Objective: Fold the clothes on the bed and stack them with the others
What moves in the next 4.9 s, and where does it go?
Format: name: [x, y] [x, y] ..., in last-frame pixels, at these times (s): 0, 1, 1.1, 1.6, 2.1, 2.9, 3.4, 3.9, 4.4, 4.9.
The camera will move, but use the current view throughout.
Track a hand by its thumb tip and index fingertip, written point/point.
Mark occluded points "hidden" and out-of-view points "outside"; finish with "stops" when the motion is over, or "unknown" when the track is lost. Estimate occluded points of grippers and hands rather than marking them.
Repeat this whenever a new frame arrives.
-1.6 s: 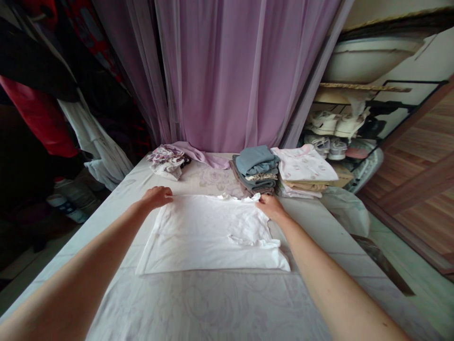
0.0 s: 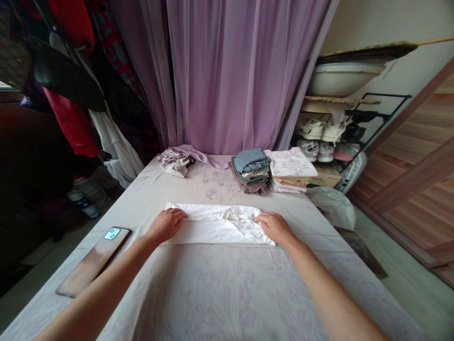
left hand: [181, 220]/[188, 219] [238, 215]/[237, 209] [240, 221]/[240, 216] [238, 230]/[243, 219] [238, 232]/[244, 225] [238, 232]/[246, 220] [238, 232]/[243, 216] [238, 225]/[237, 213] [218, 209]/[218, 203] [172, 204]/[169, 204]
right hand: [265, 223]/[253, 223] [259, 206]/[260, 207] [257, 209]/[258, 207] [263, 209]/[261, 207] [257, 209]/[260, 205] [253, 210]/[254, 204] [254, 209]/[255, 199] [256, 208]/[256, 199] [257, 202]/[252, 202] [256, 204]/[257, 200]

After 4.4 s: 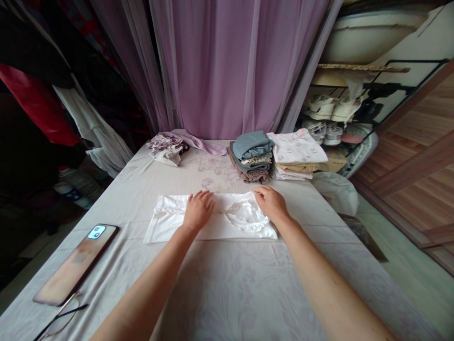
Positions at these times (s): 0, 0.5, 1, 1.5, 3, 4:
left hand: [214, 201]/[214, 195] [164, 197]/[161, 197] [163, 195]/[164, 190] [162, 200]/[166, 189] [194, 204]/[188, 193] [194, 204]/[188, 193]
right hand: [257, 193]/[251, 192] [256, 195]/[257, 189] [258, 191]/[257, 184] [254, 196]/[255, 186] [250, 198]/[244, 195] [258, 192]/[255, 192]

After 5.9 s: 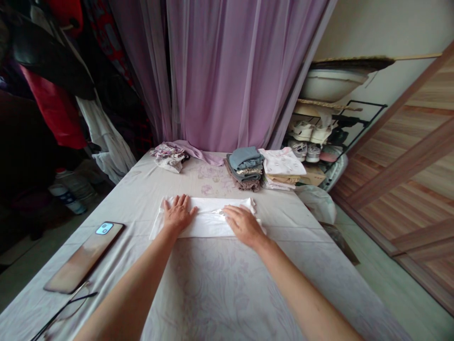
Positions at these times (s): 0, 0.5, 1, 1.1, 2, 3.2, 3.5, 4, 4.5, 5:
left hand: [195, 206]/[190, 197] [195, 206]/[190, 197] [192, 207]/[195, 199] [201, 212]/[206, 205] [254, 246]/[258, 234] [258, 259]/[256, 233] [237, 257]/[236, 231] [223, 251]/[221, 230] [196, 241]/[193, 224] [190, 239]/[187, 221]
right hand: [226, 218]/[219, 211] [246, 231]/[241, 223] [270, 231]/[268, 230] [267, 230]/[265, 228] [267, 225]/[264, 228] [264, 229]/[262, 228] [269, 231]/[264, 227] [255, 241]/[246, 240] [257, 240]/[251, 237] [255, 241]/[249, 237]

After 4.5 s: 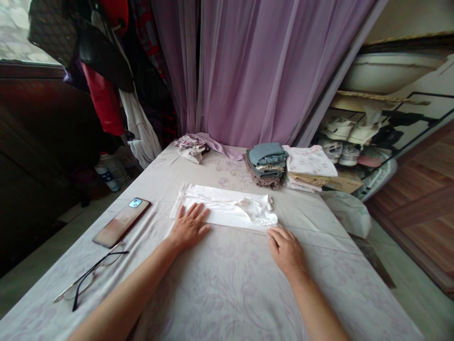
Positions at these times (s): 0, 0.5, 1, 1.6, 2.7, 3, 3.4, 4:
white t-shirt: [224, 207] [223, 207] [225, 207] [227, 208] [248, 207] [252, 208] stops
left hand: [210, 226]/[208, 210] [205, 223]/[203, 207] [181, 201]/[180, 195] [186, 196]/[181, 198] [250, 192]/[246, 190] [267, 199]/[263, 197] [258, 194]/[260, 192] [237, 195]/[230, 197]
right hand: [271, 235]/[265, 232] [269, 236]/[262, 231] [255, 238]/[248, 235] [259, 237]/[251, 232] [280, 213]/[275, 209] [282, 203]/[273, 203] [273, 215]/[276, 204] [279, 213]/[278, 206]

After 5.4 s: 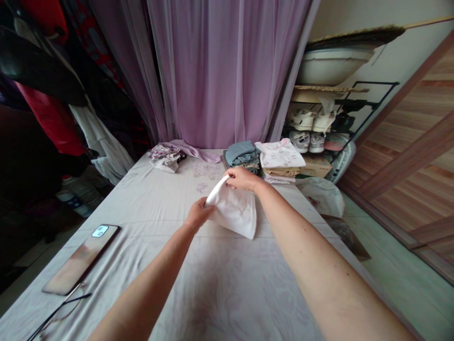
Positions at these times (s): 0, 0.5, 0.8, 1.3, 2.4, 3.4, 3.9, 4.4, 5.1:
white t-shirt: [233, 208] [218, 199] [218, 214] [216, 211] [215, 216] [219, 208] [211, 155] [214, 171] [212, 172]
left hand: [213, 208]/[214, 203] [200, 219]/[213, 212] [202, 236]/[210, 228] [213, 212]/[209, 201] [197, 220]/[194, 217] [211, 199]/[213, 196] [206, 150]/[208, 145] [204, 176]/[203, 172] [172, 167]/[171, 169]
right hand: [229, 182]/[223, 182] [245, 213]/[236, 209] [250, 235]/[239, 236] [216, 217]/[216, 205] [221, 237]/[219, 226] [252, 209]/[247, 206] [250, 209]/[245, 208] [249, 210]/[244, 210] [248, 210]/[244, 211]

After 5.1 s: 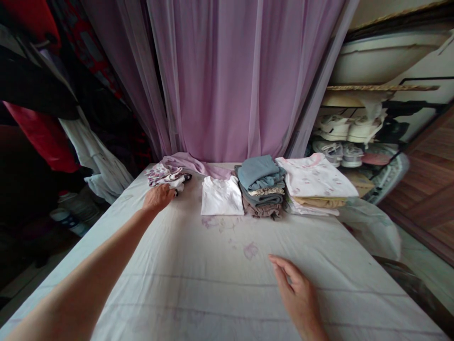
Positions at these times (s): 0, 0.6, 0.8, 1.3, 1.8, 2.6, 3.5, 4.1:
white printed garment with navy trim: [175, 184] [191, 219] [195, 228] [194, 230] [196, 227] [214, 234] [218, 253] [228, 250]
purple and white patterned garment: [164, 173] [164, 173] [164, 173] [165, 178] [168, 193] stops
left hand: [172, 190]/[171, 190] [214, 228]/[205, 235] [192, 205]/[190, 209] [166, 196]/[169, 192] [185, 212]/[180, 215] [236, 283]/[245, 277] [204, 295]/[197, 267] [203, 315]/[205, 314]
right hand: [276, 265]/[268, 260] [276, 265]/[267, 259] [275, 265]/[267, 260] [275, 265]/[268, 261] [276, 263]/[267, 259] [280, 269]/[268, 259] [265, 277]/[263, 267] [298, 280]/[293, 259]

